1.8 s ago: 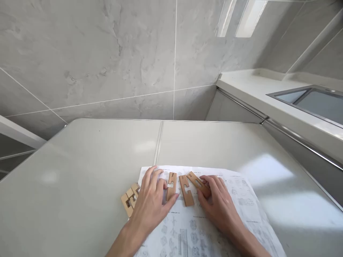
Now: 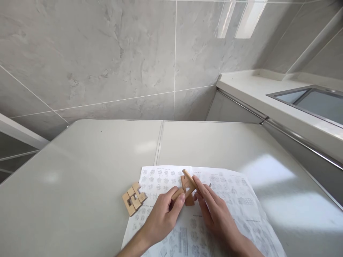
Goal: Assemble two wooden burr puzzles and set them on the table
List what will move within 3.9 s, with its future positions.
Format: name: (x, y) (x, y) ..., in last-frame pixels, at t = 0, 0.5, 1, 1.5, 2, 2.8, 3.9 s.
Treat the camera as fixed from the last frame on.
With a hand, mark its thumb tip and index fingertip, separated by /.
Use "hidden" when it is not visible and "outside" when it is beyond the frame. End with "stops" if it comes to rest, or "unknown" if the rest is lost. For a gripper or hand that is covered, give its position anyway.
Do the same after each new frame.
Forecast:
flat notched wooden piece marked 1: (183, 191) (189, 187) (191, 186) (191, 189) (175, 174) (179, 175) (189, 187)
flat notched wooden piece marked 2: (190, 180) (181, 189) (183, 189) (183, 191) (174, 179) (177, 181) (185, 191)
flat notched wooden piece marked 3: (187, 193) (187, 193) (187, 193) (187, 193) (187, 193) (187, 193) (199, 175)
left hand: (187, 193)/(176, 208) (187, 195)/(187, 210) (188, 196)/(190, 208) (191, 201)/(192, 212) (176, 183)/(179, 197) (180, 186)/(179, 201) (184, 194)/(189, 208)
right hand: (201, 197)/(193, 176) (196, 205)/(186, 185) (197, 202)/(185, 185) (196, 201)/(186, 190) (195, 198)/(192, 179) (187, 205)/(179, 184) (215, 188)/(201, 170)

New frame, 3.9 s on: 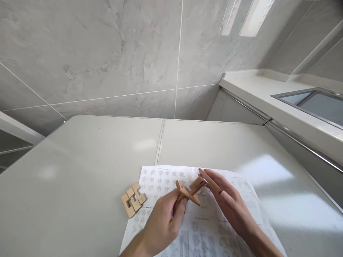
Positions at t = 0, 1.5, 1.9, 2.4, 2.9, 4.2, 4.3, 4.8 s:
flat notched wooden piece marked 1: (192, 189) (196, 209) (186, 215) (186, 224) (188, 229) (176, 226) (179, 229) (176, 238)
flat notched wooden piece marked 2: (188, 193) (191, 202) (185, 204) (184, 211) (185, 215) (180, 210) (193, 211) (187, 224)
flat notched wooden piece marked 3: (210, 181) (230, 175) (212, 186) (199, 211) (199, 215) (192, 208) (188, 213) (180, 220)
left hand: (187, 197)/(191, 211) (186, 191)/(186, 205) (182, 185)/(180, 205) (187, 191)/(184, 209) (190, 194)/(187, 213) (183, 187)/(184, 203) (186, 191)/(186, 203) (188, 194)/(187, 197)
right hand: (220, 192)/(204, 172) (230, 172)/(226, 170) (215, 182)/(212, 198) (204, 210)/(192, 217) (201, 211)/(192, 217) (196, 209)/(192, 210) (194, 217)/(191, 214) (190, 228)/(194, 226)

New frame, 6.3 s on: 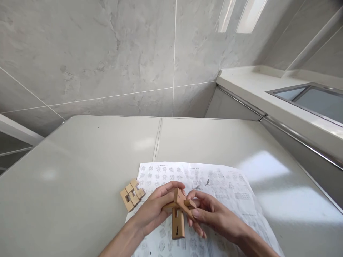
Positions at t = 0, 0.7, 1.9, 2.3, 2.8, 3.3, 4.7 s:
flat notched wooden piece marked 1: (178, 221) (180, 223) (200, 182) (221, 164) (232, 163) stops
flat notched wooden piece marked 2: (190, 204) (190, 213) (195, 169) (221, 158) (238, 162) stops
flat notched wooden piece marked 3: (183, 203) (176, 209) (199, 176) (223, 162) (234, 162) stops
light notched wooden block marked 1: (126, 200) (126, 200) (126, 200) (126, 200) (126, 200) hidden (172, 197)
light notched wooden block marked 2: (132, 194) (132, 194) (132, 194) (132, 194) (132, 194) hidden (176, 193)
light notched wooden block marked 3: (138, 188) (138, 188) (138, 188) (138, 188) (138, 188) (138, 188) (182, 189)
left hand: (181, 191)/(185, 190) (182, 187)/(186, 202) (181, 181)/(193, 189) (182, 183)/(187, 196) (184, 186)/(186, 199) (145, 171)/(146, 173) (184, 206)/(183, 179)
right hand: (189, 212)/(189, 208) (186, 208)/(187, 208) (202, 183)/(202, 197) (220, 164)/(220, 172) (217, 164)/(218, 175) (200, 178)/(198, 187) (193, 185)/(193, 193)

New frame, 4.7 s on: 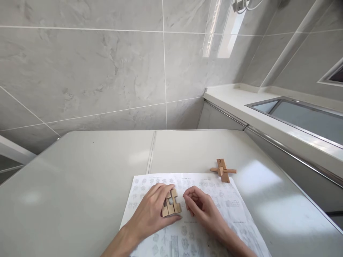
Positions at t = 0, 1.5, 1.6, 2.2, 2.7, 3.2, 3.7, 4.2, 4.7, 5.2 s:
light notched wooden block marked 1: (165, 208) (172, 211) (173, 212) (174, 213) (173, 214) (171, 217) (173, 206) (166, 193) stops
light notched wooden block marked 2: (170, 206) hidden hidden hidden hidden hidden hidden (174, 208) (174, 208) (181, 204)
light notched wooden block marked 3: (176, 201) (173, 206) (173, 204) (173, 204) (173, 205) (172, 208) (172, 198) (164, 187) stops
left hand: (178, 219)/(176, 190) (181, 228)/(176, 196) (181, 229)/(176, 197) (182, 233)/(176, 202) (173, 204)/(177, 202) (173, 202)/(174, 204) (180, 219)/(174, 191) (173, 201)/(165, 182) stops
right hand: (184, 195)/(185, 204) (180, 209)/(178, 206) (180, 209)/(179, 206) (183, 205)/(180, 203) (183, 207)/(180, 205) (182, 212)/(178, 209) (183, 203)/(181, 198) (179, 223)/(169, 209) (178, 223)/(167, 212) (184, 207)/(179, 202)

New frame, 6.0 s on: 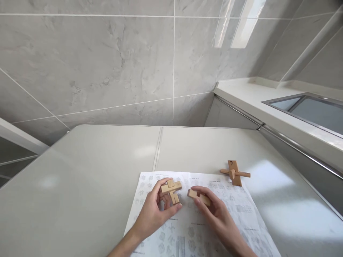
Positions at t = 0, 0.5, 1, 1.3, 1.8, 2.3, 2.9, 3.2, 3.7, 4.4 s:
light notched wooden block marked 1: (173, 193) (174, 197) (177, 201) (177, 200) (171, 195) (175, 198) (177, 202) (179, 207) (182, 215) (185, 212)
light notched wooden block marked 2: (199, 198) (197, 193) (192, 205) (192, 207) (187, 202) (188, 199) (187, 203) (184, 202) (189, 214) (187, 217)
light notched wooden block marked 3: (171, 187) (172, 189) (175, 193) (175, 193) (169, 188) (173, 190) (176, 194) (176, 198) (182, 205) (183, 208)
left hand: (181, 203)/(173, 182) (181, 209)/(174, 184) (183, 214)/(178, 188) (183, 213)/(178, 188) (178, 205)/(171, 182) (182, 206)/(175, 184) (183, 215)/(179, 189) (185, 222)/(181, 192) (190, 244)/(188, 200) (188, 231)/(191, 199)
right hand: (195, 198)/(190, 190) (200, 193)/(192, 195) (194, 200)/(192, 205) (192, 202)/(193, 206) (192, 198)/(188, 202) (191, 197)/(190, 204) (191, 206)/(187, 204) (189, 205)/(187, 205) (189, 210)/(185, 205) (192, 220)/(183, 203)

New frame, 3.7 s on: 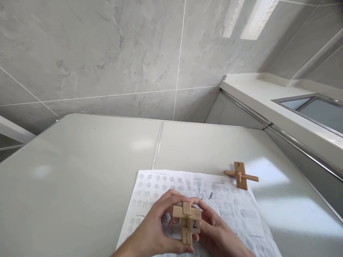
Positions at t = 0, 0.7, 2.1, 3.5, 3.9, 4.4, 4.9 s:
light notched wooden block marked 1: (187, 225) (189, 221) (190, 233) (222, 174) (220, 176) stops
light notched wooden block marked 2: (196, 225) (193, 228) (194, 230) (224, 180) stops
light notched wooden block marked 3: (186, 212) (187, 215) (181, 227) (223, 176) (220, 177) stops
left hand: outside/(193, 206) (191, 239)/(196, 205) outside/(195, 214) (182, 213)/(181, 194) (184, 217)/(183, 200) (186, 218)/(186, 210) (187, 211)/(187, 210)
right hand: (195, 219)/(189, 210) (199, 233)/(187, 208) (199, 223)/(193, 242) (226, 179)/(227, 188) (209, 191)/(215, 204) (203, 197)/(207, 208) (203, 202)/(205, 207)

